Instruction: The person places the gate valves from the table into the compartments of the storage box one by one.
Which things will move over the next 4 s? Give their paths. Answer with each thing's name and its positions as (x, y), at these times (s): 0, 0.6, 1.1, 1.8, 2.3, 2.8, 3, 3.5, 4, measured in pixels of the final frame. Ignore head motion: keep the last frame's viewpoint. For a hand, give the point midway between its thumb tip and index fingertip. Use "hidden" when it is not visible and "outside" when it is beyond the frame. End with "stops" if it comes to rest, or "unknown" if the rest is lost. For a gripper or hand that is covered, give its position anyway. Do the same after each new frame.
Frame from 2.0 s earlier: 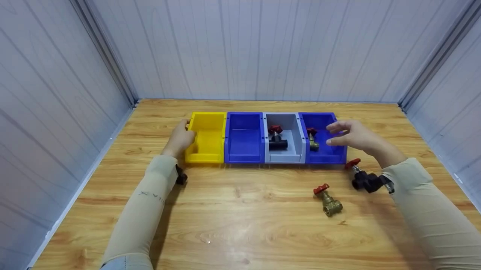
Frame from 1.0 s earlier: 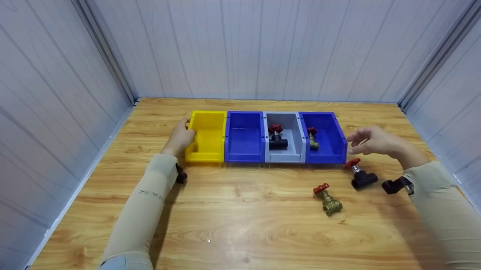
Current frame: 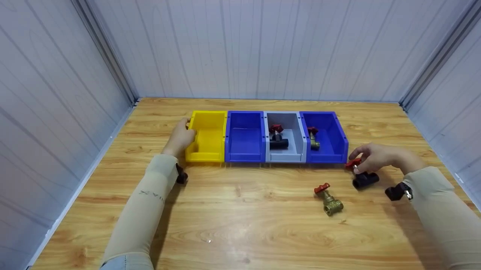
black gate valve with red handwheel: (362, 175) (362, 174) (362, 174) (363, 172) (364, 165) (365, 156) (365, 152) (364, 145) (361, 140)
right hand: (349, 165) (348, 169) (347, 170) (348, 169) (350, 160) (352, 150) (353, 146) (352, 139) (348, 132)

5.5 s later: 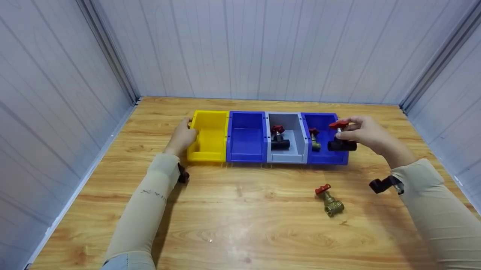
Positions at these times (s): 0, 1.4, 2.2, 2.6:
black gate valve with red handwheel: (341, 138) (312, 135) (299, 131) (294, 130)
right hand: (332, 128) (305, 125) (294, 121) (289, 120)

